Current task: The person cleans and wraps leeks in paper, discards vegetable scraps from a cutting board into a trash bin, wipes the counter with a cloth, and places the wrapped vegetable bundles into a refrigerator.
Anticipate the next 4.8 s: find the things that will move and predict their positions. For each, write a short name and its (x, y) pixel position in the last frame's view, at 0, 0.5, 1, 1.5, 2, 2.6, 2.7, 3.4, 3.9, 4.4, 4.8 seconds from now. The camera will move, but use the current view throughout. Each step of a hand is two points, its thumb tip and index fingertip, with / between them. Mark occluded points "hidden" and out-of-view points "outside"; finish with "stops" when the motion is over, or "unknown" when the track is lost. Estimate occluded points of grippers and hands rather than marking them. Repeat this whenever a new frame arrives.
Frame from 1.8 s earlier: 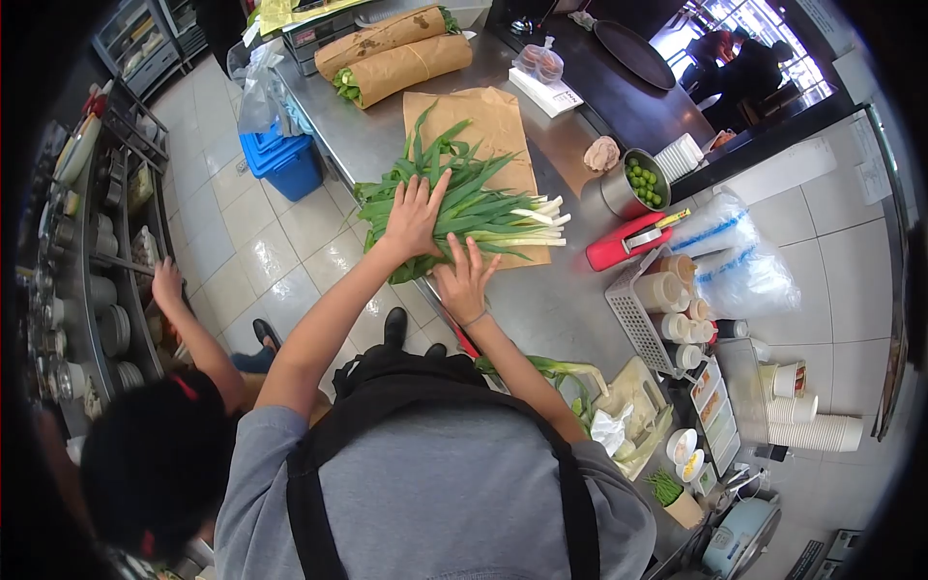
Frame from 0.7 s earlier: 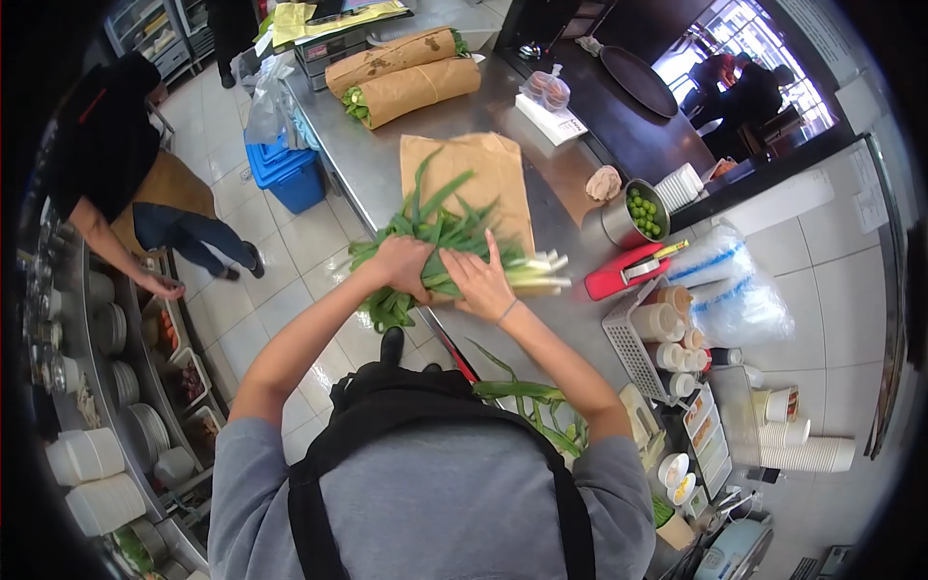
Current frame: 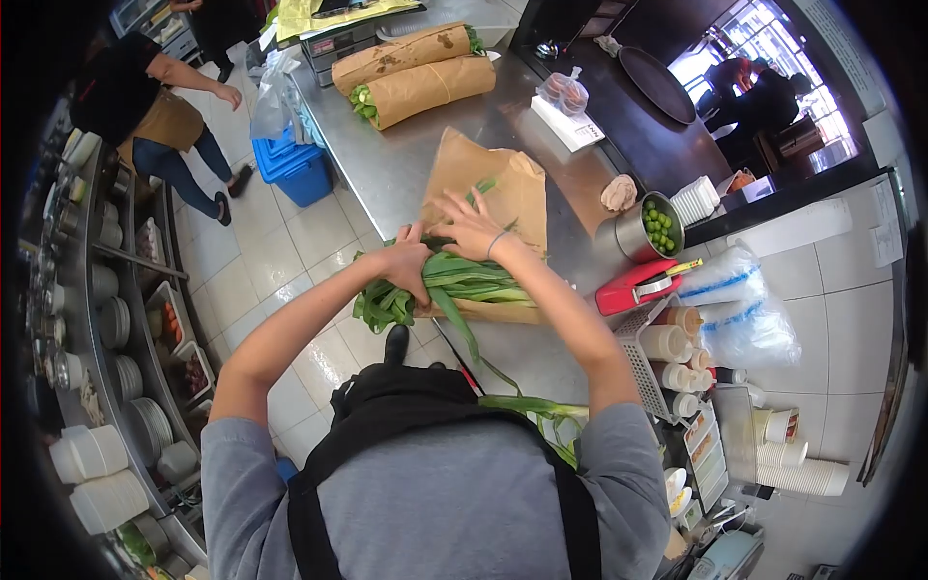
bunch of leeks: (457, 278) (451, 259) (451, 259) (459, 248) (463, 236) (453, 227) (447, 229) (442, 226) (449, 241) (447, 264) (443, 268)
brown wrapping paper: (490, 210) (489, 183) (486, 195) (488, 202) (490, 216) (483, 195) (476, 199) (482, 223) (476, 247) (471, 275) (474, 278)
left hand: (417, 307)/(432, 271) (429, 280)/(428, 270) (424, 282)/(421, 261) (428, 274)/(435, 218) (429, 247)/(426, 208) (426, 234)/(432, 208) (421, 237)/(428, 199) (443, 254)/(457, 208) (445, 256)/(459, 223) (427, 285)/(452, 253) (443, 292)/(463, 257)
right hand: (447, 246)/(434, 230) (452, 239)/(461, 194) (438, 301)/(435, 235) (454, 279)/(446, 235) (449, 236)/(443, 214) (469, 257)/(446, 203) (460, 257)/(438, 209) (481, 169)/(483, 165) (470, 244)/(469, 242) (493, 287)/(487, 265) (488, 289)/(478, 264)

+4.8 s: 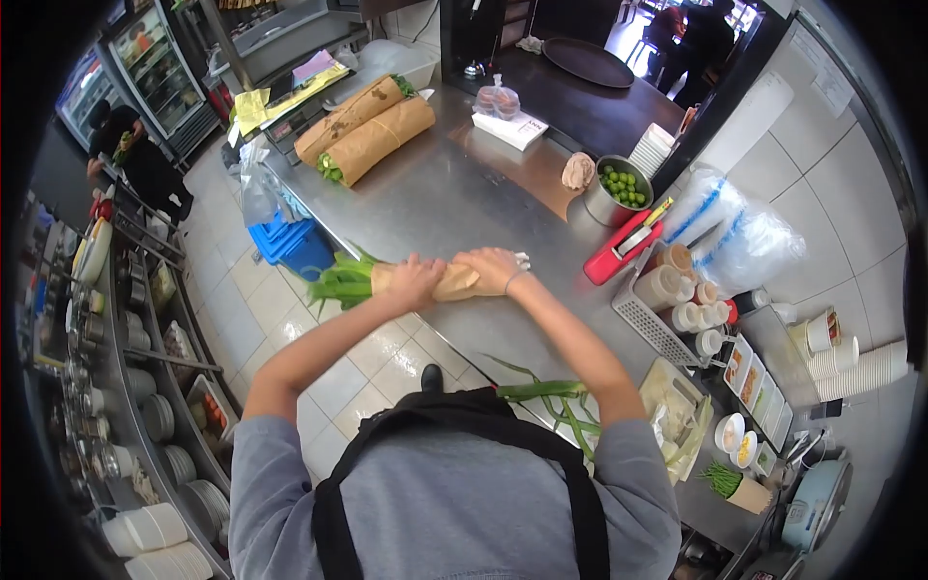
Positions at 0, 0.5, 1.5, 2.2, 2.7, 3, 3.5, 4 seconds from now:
bunch of leeks: (423, 280) (330, 274) (205, 383) (193, 376) (190, 390) (195, 410) (212, 415) (250, 429)
brown wrapping paper: (450, 278) (327, 267) (199, 381) (188, 375) (186, 391) (189, 408) (206, 405) (251, 416)
left hand: (432, 302)/(440, 267) (315, 310)/(322, 278) (197, 408)/(199, 381) (190, 404)/(192, 373) (190, 421)/(186, 379) (187, 433)/(187, 398) (193, 417)/(209, 405) (248, 431)/(236, 391)
right hand: (467, 286)/(452, 267) (377, 197)/(379, 190) (168, 341)/(166, 335) (167, 341)/(165, 335) (192, 377)/(195, 378) (186, 404)/(186, 412) (255, 382)/(256, 384) (239, 395)/(239, 404)

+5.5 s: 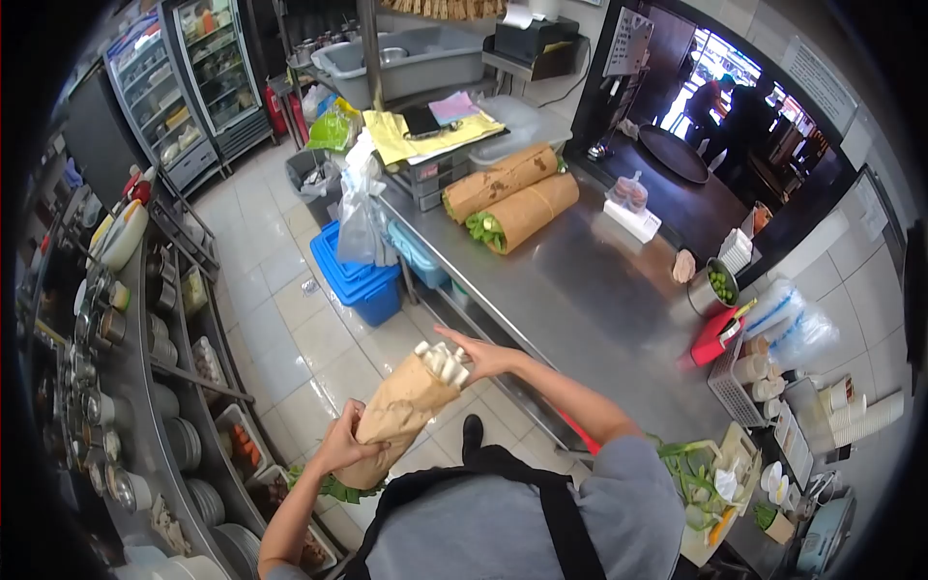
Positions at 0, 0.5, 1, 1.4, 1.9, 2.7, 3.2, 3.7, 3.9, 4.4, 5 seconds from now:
bunch of leeks: (392, 420) (427, 316) (526, 256) (566, 247) (558, 252) stops
brown wrapping paper: (394, 418) (431, 312) (540, 245) (584, 233) (572, 242) stops
white order ticket: hidden hidden hidden hidden hidden (651, 99) (857, 246) (882, 243) (884, 233) hidden hidden
white order ticket: hidden hidden (496, 113) (496, 113) (496, 113) (495, 112) (597, 179) (608, 263) (624, 268) (577, 330) (238, 370)
left hand: (387, 447)/(365, 416) (425, 325)/(404, 301) (543, 235)/(528, 232) (548, 230)/(548, 196) (327, 278)/(320, 286) (483, 120)/(488, 115) (576, 181)/(576, 173) (596, 259)/(583, 238) (609, 264)/(607, 238) (567, 328)/(569, 319) (220, 368)/(220, 367)
right hand: (463, 390)/(436, 328) (477, 337)/(466, 345) (528, 281)/(532, 269) (563, 242)/(577, 250) (566, 143)/(586, 124) (662, 94)/(658, 79) (865, 258)/(863, 248) (884, 255)/(886, 247) (889, 243)/(894, 235) (595, 331)/(578, 307) (254, 356)/(247, 356)

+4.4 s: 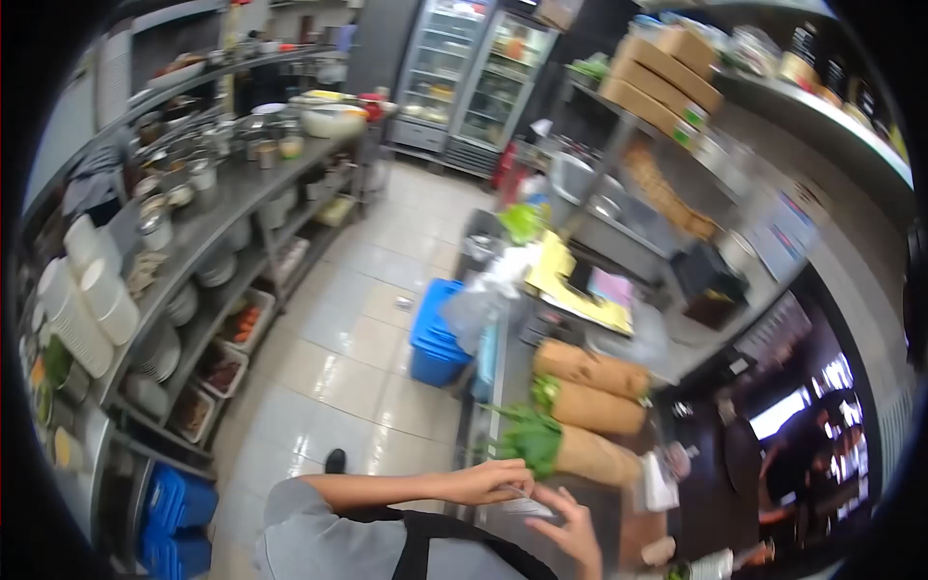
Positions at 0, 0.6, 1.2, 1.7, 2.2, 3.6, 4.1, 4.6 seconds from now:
white order ticket: (522, 505) (312, 282) (289, 107) (273, 15) outside hidden hidden hidden
left hand: (517, 495)/(525, 491) (305, 267)/(305, 266) (285, 113)/(281, 98) (270, 25)/(274, 14) (282, 2)/outside (305, 336)/(298, 357) (369, 498)/(392, 531) outside
right hand: (533, 518)/(540, 493) (330, 288)/(326, 283) (291, 127)/(288, 132) (288, 20)/(284, 19) outside (221, 246)/(218, 267) (210, 534)/(220, 545) outside

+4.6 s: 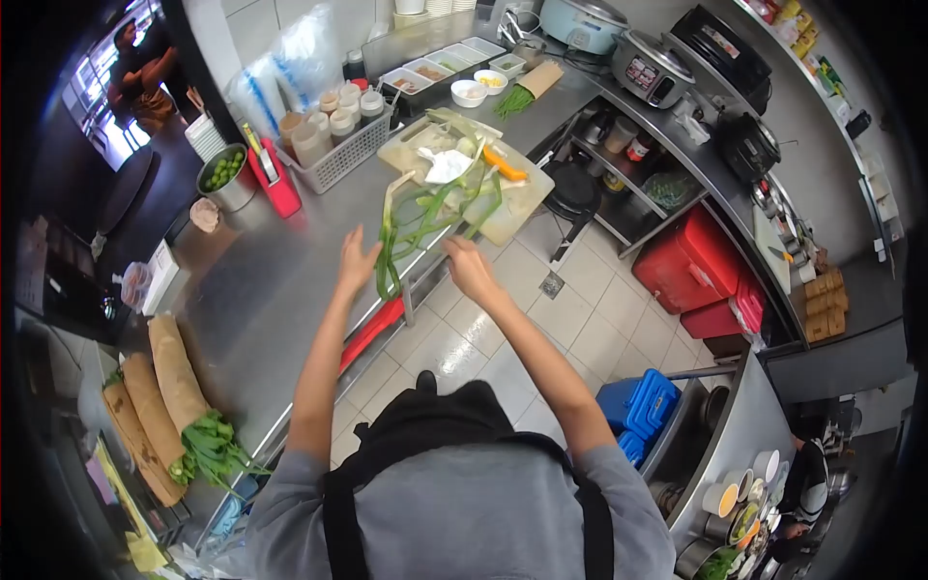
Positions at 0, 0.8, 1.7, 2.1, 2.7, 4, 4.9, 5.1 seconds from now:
green leek scraps: (423, 217) (453, 157) (442, 163) (452, 158) (450, 163) (458, 179) stops
orange-handled knife: (493, 157) (493, 157) (490, 151) (488, 149) (492, 148) (536, 167) (551, 157) (550, 162)
left hand: (380, 248)/(357, 224) (426, 146)/(416, 133) (416, 188)/(414, 191) (432, 126)/(425, 101) (447, 184)/(445, 179) (410, 135)/(412, 131) (423, 114)/(420, 117) (427, 138)/(428, 136)
right hand: (452, 262)/(442, 241) (490, 123)/(486, 123) (472, 149)/(467, 141) (497, 146)/(496, 141) (511, 165)/(517, 157) (557, 179)/(562, 177) (572, 171)/(576, 167) (572, 178)/(577, 173)

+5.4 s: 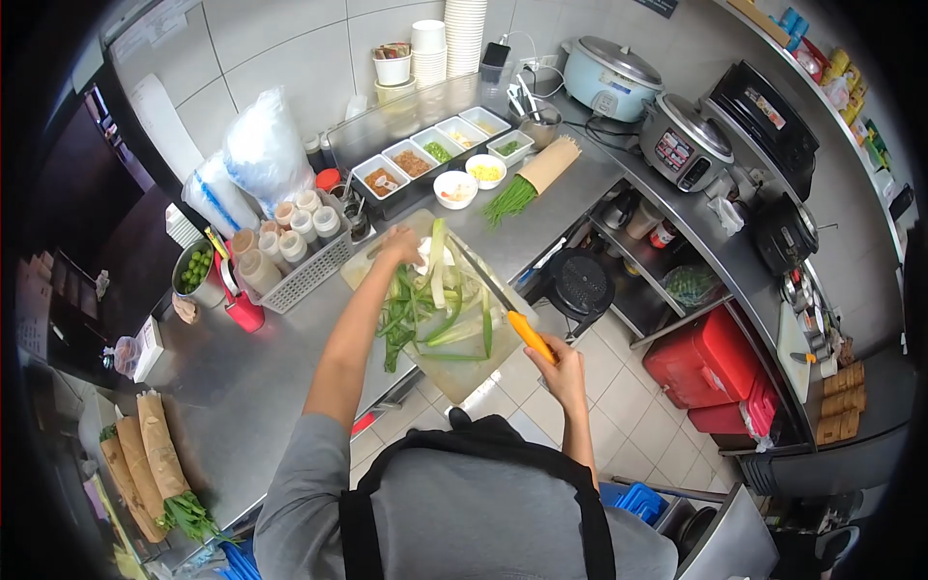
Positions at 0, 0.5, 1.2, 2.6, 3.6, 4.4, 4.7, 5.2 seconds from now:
orange-handled knife: (512, 313) (477, 285) (466, 296) (494, 302) (690, 445) (832, 348) (850, 312) (834, 249)
crumpled white paper towel: (429, 254) (416, 243) (408, 258) (431, 298) (681, 339) (754, 300) (801, 297) (776, 295)
left hand: (420, 264)/(413, 249) (407, 243)/(406, 235) (387, 244)/(405, 237) (426, 304)/(438, 283) (634, 337)/(650, 323) (710, 298)/(714, 291) (771, 300)/(774, 297) (742, 308)/(740, 300)
right hand: (529, 351)/(539, 337) (490, 327)/(496, 301) (496, 357)/(490, 324) (535, 328)/(510, 332) (701, 479)/(690, 473) (829, 347)/(833, 346) (849, 308)/(849, 307) (836, 244)/(837, 245)

